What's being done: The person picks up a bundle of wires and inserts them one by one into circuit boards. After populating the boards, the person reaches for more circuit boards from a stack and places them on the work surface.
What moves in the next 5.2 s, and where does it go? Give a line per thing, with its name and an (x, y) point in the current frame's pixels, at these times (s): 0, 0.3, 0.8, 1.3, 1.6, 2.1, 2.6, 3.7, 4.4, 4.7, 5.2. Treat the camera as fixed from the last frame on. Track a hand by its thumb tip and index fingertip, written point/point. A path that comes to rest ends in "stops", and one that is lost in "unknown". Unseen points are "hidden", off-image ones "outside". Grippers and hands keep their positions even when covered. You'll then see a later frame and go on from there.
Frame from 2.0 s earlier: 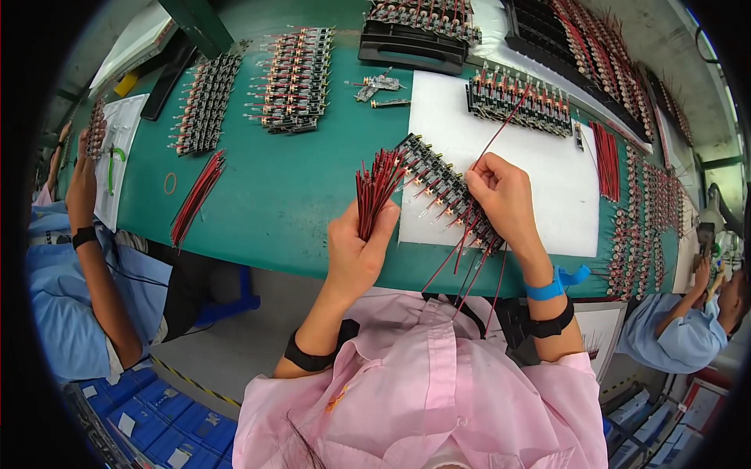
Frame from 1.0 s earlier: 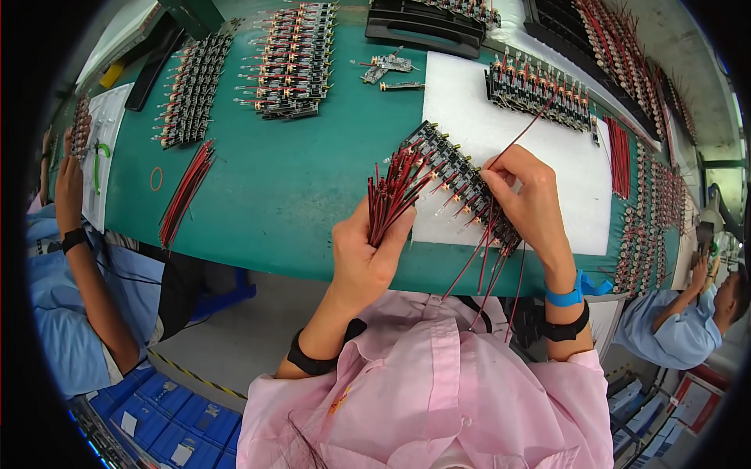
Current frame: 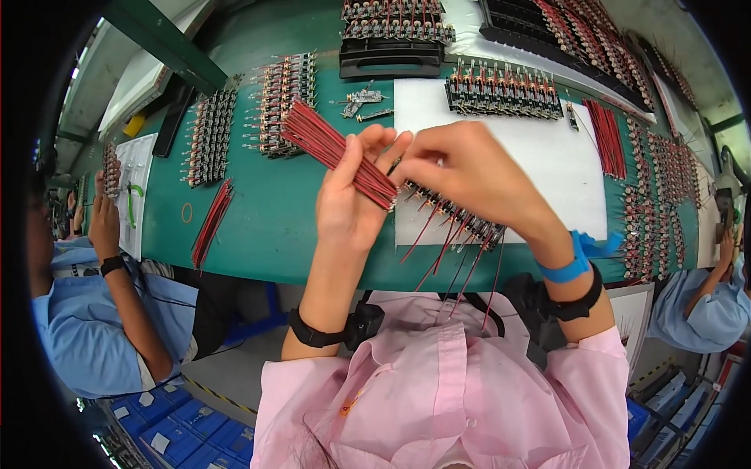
bundle of red wires: (340, 155) (345, 149) (350, 150) (362, 147) (379, 148) (385, 157) (312, 226) hidden (290, 200) (303, 169) (330, 159)
single red wire: hidden hidden hidden (423, 88) (428, 92) (444, 117) (473, 115) (473, 120) (412, 224) stops
left hand: (345, 140)/(377, 134) (360, 133)/(397, 123) (369, 137)/(404, 131) (393, 163)/(403, 170) (414, 176)/(414, 181) (414, 185)/(412, 194) (347, 209)/(346, 233) unknown
right hand: (421, 163)/(425, 165) (401, 167)/(412, 166) (400, 172)/(414, 177) (422, 155)/(427, 167) (422, 164)/(426, 170) (422, 180)/(428, 186) (451, 167)/(459, 172) (451, 167)/(459, 169) (454, 174)/(452, 169) (452, 148)/(447, 145) (390, 166)/(402, 168)

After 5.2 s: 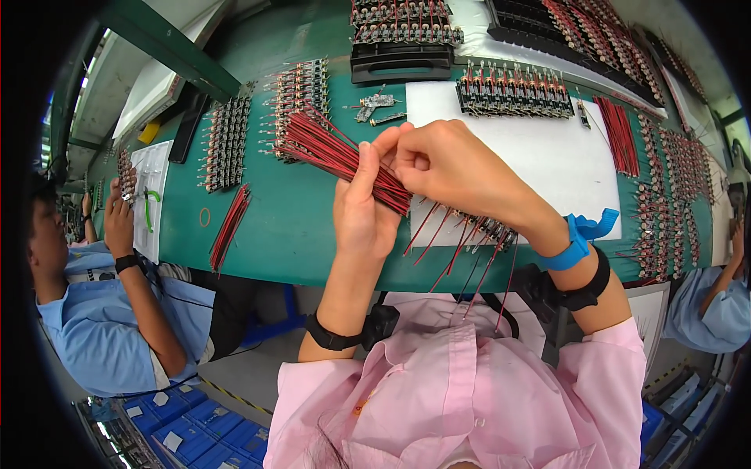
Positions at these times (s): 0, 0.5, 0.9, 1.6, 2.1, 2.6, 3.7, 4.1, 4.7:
bundle of red wires: (346, 162) (363, 150) (378, 150) (358, 185) (332, 220) (335, 220) stops
single red wire: hidden (404, 91) (427, 116) (448, 130) (460, 105) stops
left hand: (359, 139)/(398, 130) (407, 170)/(409, 172) (412, 181)/(413, 185) (384, 194)/(384, 210) (360, 215)/(356, 237) (361, 217)/(357, 239) (361, 218)/(356, 242) (363, 217)/(361, 241) (363, 218)/(365, 236)
right hand: (405, 168)/(417, 170) (413, 158)/(416, 160) (422, 172)/(430, 173) (435, 170)/(440, 174) (451, 159)/(460, 163) stops

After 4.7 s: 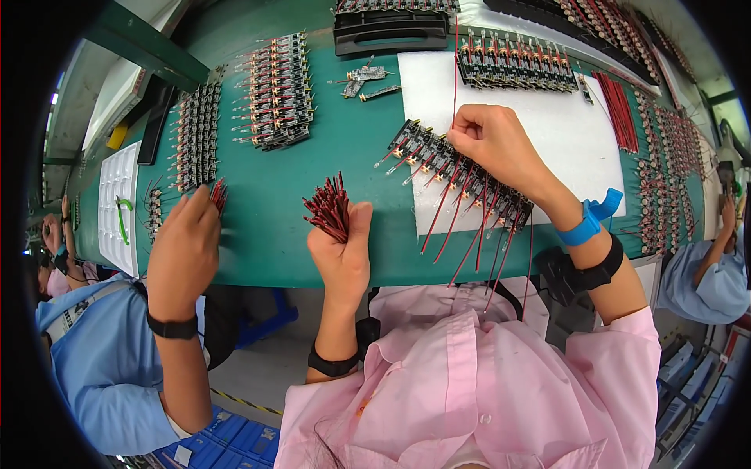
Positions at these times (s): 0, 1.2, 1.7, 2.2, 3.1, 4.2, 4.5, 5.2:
single red wire: (455, 75) (457, 75) (450, 81) (455, 93) (459, 82) (463, 78) (461, 79) (451, 77)

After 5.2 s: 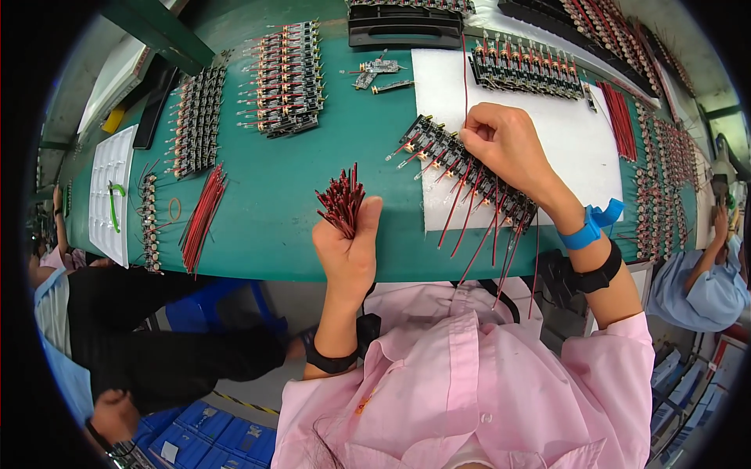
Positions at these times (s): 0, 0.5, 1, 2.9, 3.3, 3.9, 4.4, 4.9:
bundle of red wires: (343, 204) (344, 204) (351, 204) hidden (355, 204) (362, 204) stops
single red wire: (465, 76) (477, 78) (474, 79) hidden (480, 79) (476, 69) (480, 74) (485, 75)

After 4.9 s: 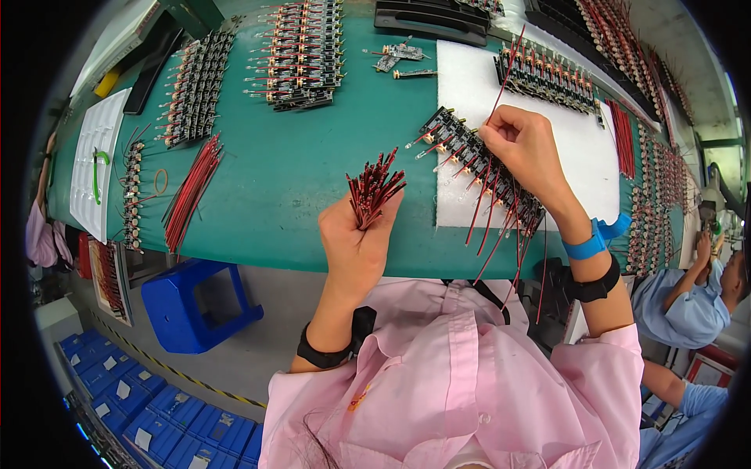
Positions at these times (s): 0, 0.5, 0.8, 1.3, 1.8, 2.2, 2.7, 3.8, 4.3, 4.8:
bundle of red wires: (372, 192) (373, 193) (374, 193) (374, 193) (377, 193) (370, 194) (370, 195) (399, 134) (335, 159) (395, 129)
single red wire: (507, 76) (506, 92) (496, 83) (476, 80) (481, 75) (492, 70) (480, 74) (538, 87) (475, 169) (545, 80)
right hand: (485, 130)/(494, 137) (486, 131)/(495, 137) (487, 132)/(494, 131) (488, 131)/(493, 131) (488, 133)/(495, 134) (488, 132)/(495, 133) (487, 132)/(494, 132) (488, 164)/(484, 158) (511, 153)/(512, 144) (520, 110)/(493, 133)

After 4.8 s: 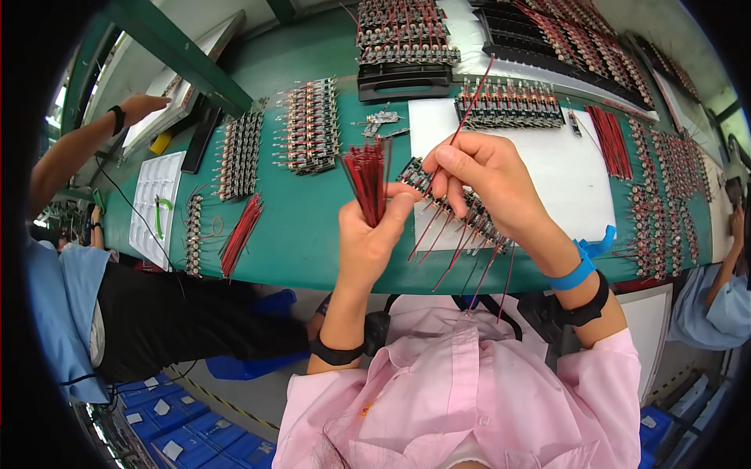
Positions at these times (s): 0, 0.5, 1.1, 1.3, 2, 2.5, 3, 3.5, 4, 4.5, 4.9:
bundle of red wires: (368, 183) (368, 182) (361, 190) (367, 199) (358, 205) (355, 248) (359, 249) (360, 247) (364, 247) (368, 246) (372, 246)
single red wire: (462, 121) (449, 137) (446, 134) (444, 133) (468, 113) (475, 120) (474, 120) (478, 125) (476, 123) (483, 124) (478, 132)
left hand: (407, 196)/(413, 199) (407, 205)/(413, 213) (407, 209)/(413, 215) (411, 212)/(412, 215) (398, 214)/(402, 219) (386, 237)/(394, 240) (391, 237)/(398, 240) (392, 236)/(398, 240) unknown
right hand: (444, 152)/(432, 173) (428, 198)/(425, 202) (422, 199)/(425, 205) (424, 204)/(432, 212) (448, 181)/(457, 185) (459, 172)/(469, 178) stops

